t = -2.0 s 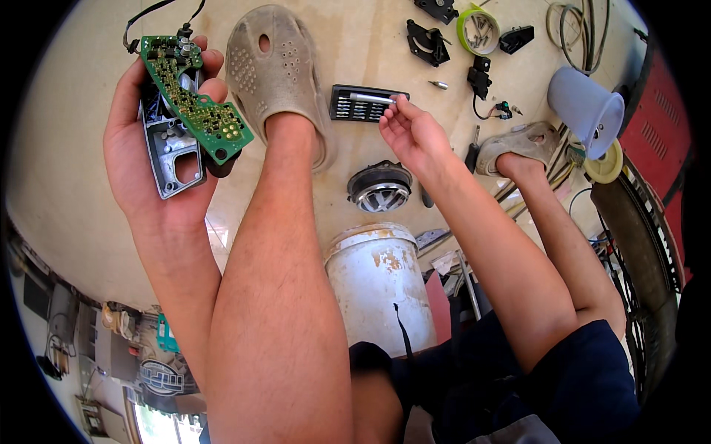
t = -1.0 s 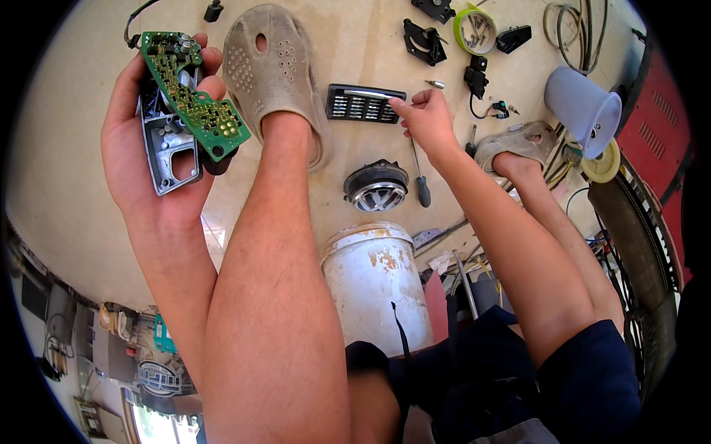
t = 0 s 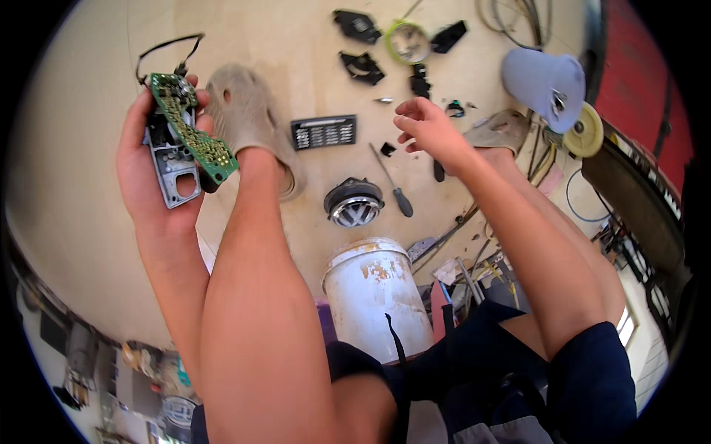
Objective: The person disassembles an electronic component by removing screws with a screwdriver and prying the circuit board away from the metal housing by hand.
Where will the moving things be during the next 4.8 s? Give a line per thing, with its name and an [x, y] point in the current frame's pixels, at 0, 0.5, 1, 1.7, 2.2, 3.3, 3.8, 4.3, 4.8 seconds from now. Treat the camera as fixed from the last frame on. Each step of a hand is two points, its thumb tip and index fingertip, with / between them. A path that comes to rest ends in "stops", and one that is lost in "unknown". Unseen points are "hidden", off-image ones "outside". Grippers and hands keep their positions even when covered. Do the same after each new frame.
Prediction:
green circuit board with cable: [189, 130] hidden hidden hidden hidden [679, 257] [678, 272] [657, 308] [661, 303]

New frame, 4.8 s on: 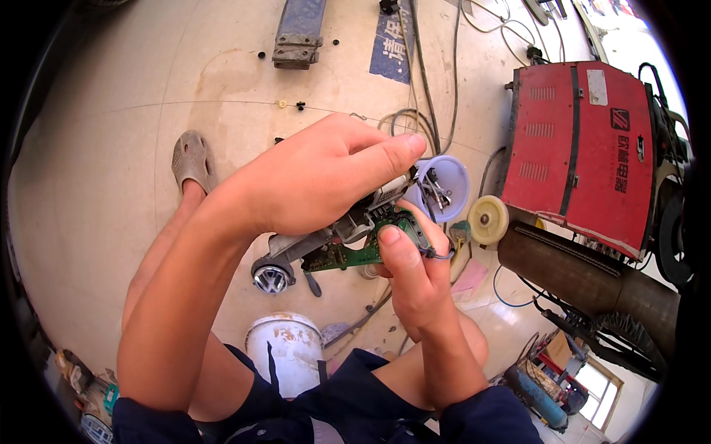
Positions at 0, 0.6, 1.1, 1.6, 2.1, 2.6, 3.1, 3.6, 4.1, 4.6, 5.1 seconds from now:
green circuit board with cable: [367, 249] [374, 248] [370, 253] [363, 231] [366, 238] [378, 242] [336, 221] [341, 235] [347, 232] [354, 239] [383, 303]
gray metal housing with motor: [347, 220] [348, 211] [341, 214] [347, 204] [336, 202] [350, 199] [414, 218] [429, 228] [434, 231] [439, 228] [465, 261]
left hand: [412, 146]/[386, 194] [419, 129]/[403, 196] [405, 132]/[392, 205] [382, 129]/[364, 184] [390, 133]/[380, 188] [406, 124]/[402, 184] [409, 132]/[419, 137] [416, 199]/[429, 161] [423, 199]/[432, 163] [425, 194]/[433, 162] [429, 228]/[446, 209]
right hand: [382, 228]/[373, 231] [390, 231]/[385, 242] [389, 238]/[368, 232] [373, 219]/[377, 228] [347, 248]/[363, 243] [348, 262]/[363, 238] [415, 220]/[398, 197] [416, 226]/[411, 198] [424, 234]/[422, 201] [427, 234]/[423, 195] [424, 234]/[384, 230]

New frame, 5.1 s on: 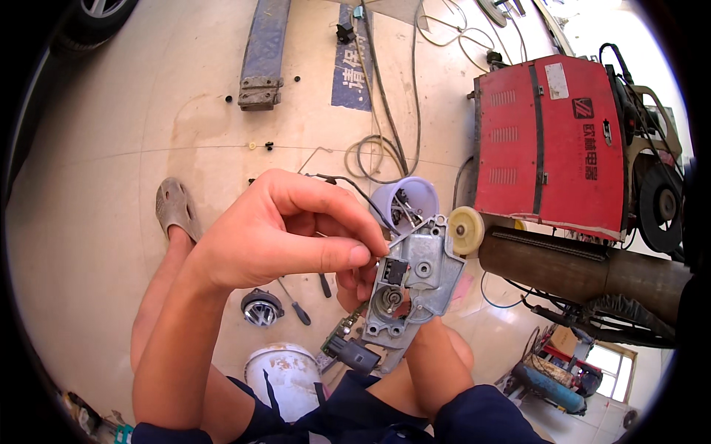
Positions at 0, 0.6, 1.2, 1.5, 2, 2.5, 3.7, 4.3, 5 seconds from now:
green circuit board with cable: [350, 325] [346, 240] [328, 223] [330, 219] [323, 217] [331, 252] [323, 323] [320, 353] [323, 281]
gray metal housing with motor: [411, 283] [332, 217] [308, 205] [306, 202] [312, 183] [324, 190] [303, 276] [297, 329] [298, 271]
left hand: [360, 263]/[375, 246] [337, 168]/[338, 201] [303, 148]/[321, 180] [301, 141]/[317, 182] [287, 133]/[335, 182] [301, 142]/[328, 216] [298, 251]/[306, 263] [299, 304]/[296, 330] [306, 269]/[285, 269]
right hand: [379, 261]/[344, 261] [358, 221]/[349, 235] [320, 271]/[324, 263] [340, 270]/[342, 256] [349, 266]/[346, 242] [369, 301]/[364, 270] [347, 327]/[355, 333] [334, 352]/[351, 344] [331, 277]/[341, 263]

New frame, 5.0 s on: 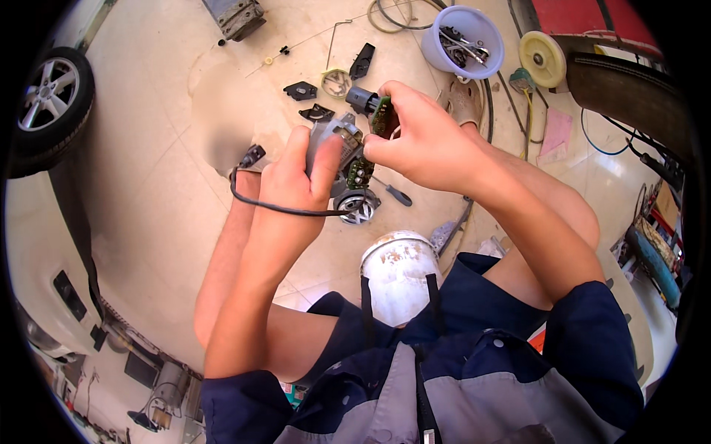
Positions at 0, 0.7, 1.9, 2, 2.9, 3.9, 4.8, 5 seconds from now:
green circuit board with cable: [367, 150] [358, 186] [345, 115] [350, 114] [359, 158] [434, 305] [419, 214] [429, 222]
gray metal housing with motor: [331, 150] [327, 214] [307, 128] [314, 127] [339, 134] [404, 273] [246, 115] [258, 112]
left hand: [336, 144]/[318, 154] [345, 169]/[353, 187] [294, 111]/[294, 137] [316, 112]/[305, 141] [354, 125]/[333, 138] [399, 310]/[369, 255] [212, 70]/[259, 100] [225, 67]/[271, 98]
right hand: [372, 141]/[384, 120] [354, 191]/[345, 162] [353, 84]/[365, 78] [355, 81]/[367, 80] [351, 120]/[345, 128] [354, 349]/[383, 337] [329, 198]/[369, 226] [320, 216]/[366, 233]

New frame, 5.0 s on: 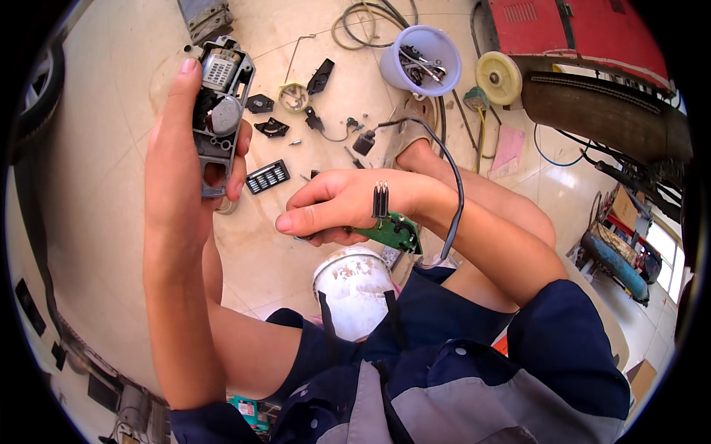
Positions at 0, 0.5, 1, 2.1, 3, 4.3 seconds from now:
green circuit board with cable: [386, 231] [392, 237] [394, 233] [383, 233] [360, 220] [365, 119]
gray metal housing with motor: [220, 114] [247, 114] [264, 100] [188, 99] [206, 87] [218, 102]
left hand: [195, 64]/[234, 102] [215, 58]/[267, 105] [209, 47]/[286, 106] [190, 111]/[264, 125] [212, 83]/[256, 52] [192, 58]/[253, 87]
right hand: [276, 224]/[321, 244] [278, 233]/[322, 244] [291, 206]/[332, 211] [289, 208]/[325, 211] [329, 161]/[344, 165] [351, 57]/[369, 61]

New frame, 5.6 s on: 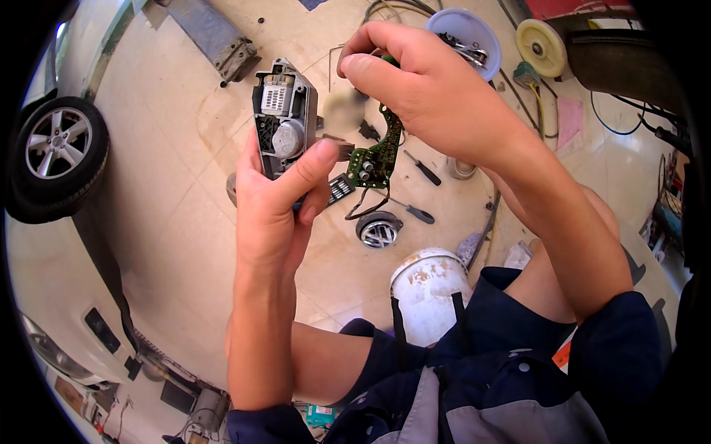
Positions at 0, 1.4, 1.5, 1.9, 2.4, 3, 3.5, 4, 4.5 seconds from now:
green circuit board with cable: [386, 144] [323, 105] [314, 93] [306, 67] [301, 81] [295, 100] [288, 105] [296, 117] [319, 97]
gray metal housing with motor: [284, 124] [189, 128] [183, 127] [233, 122] [206, 118] [205, 123] [207, 122] [205, 120] [193, 128]
left hand: [330, 142]/[305, 131] [247, 133]/[216, 123] [239, 131]/[209, 121] [288, 165]/[252, 111] [263, 129]/[218, 104] [247, 139]/[223, 115] [230, 141]/[231, 118] [235, 143]/[226, 117] [229, 145]/[211, 114]
right hand: [354, 69]/[355, 76] [368, 105]/[339, 68] [378, 94]/[346, 53] [392, 63]/[364, 26] [401, 72]/[371, 39] [389, 87]/[349, 21] [381, 87]/[343, 28] [392, 99]/[360, 61] [380, 62]/[370, 43]

